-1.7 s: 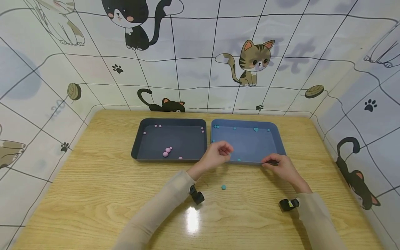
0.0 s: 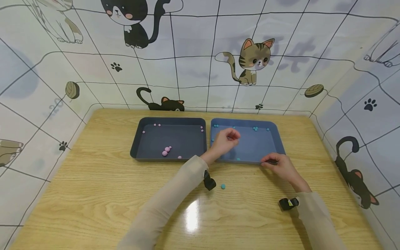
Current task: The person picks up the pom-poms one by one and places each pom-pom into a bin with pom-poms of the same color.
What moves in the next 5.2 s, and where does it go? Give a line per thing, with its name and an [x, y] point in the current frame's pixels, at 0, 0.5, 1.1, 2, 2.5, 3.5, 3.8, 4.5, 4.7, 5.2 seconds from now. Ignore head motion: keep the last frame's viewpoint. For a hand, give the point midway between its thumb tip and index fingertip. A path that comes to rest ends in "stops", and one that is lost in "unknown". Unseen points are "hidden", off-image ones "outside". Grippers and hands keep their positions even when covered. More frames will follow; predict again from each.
left hand: [242, 139] [242, 135] [242, 135] [238, 149] [236, 159] [232, 181] [229, 183] [227, 185] [227, 185] [229, 182]

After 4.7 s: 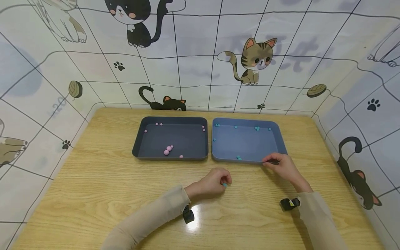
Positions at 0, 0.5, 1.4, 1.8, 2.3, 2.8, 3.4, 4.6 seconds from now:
larger teal pom-pom: [225, 185] [227, 181] [234, 161] [236, 155] [236, 146] hidden hidden [242, 156]
left hand: [228, 185] [231, 181] [238, 161] [240, 155] [239, 146] [240, 138] [244, 133] [241, 134]

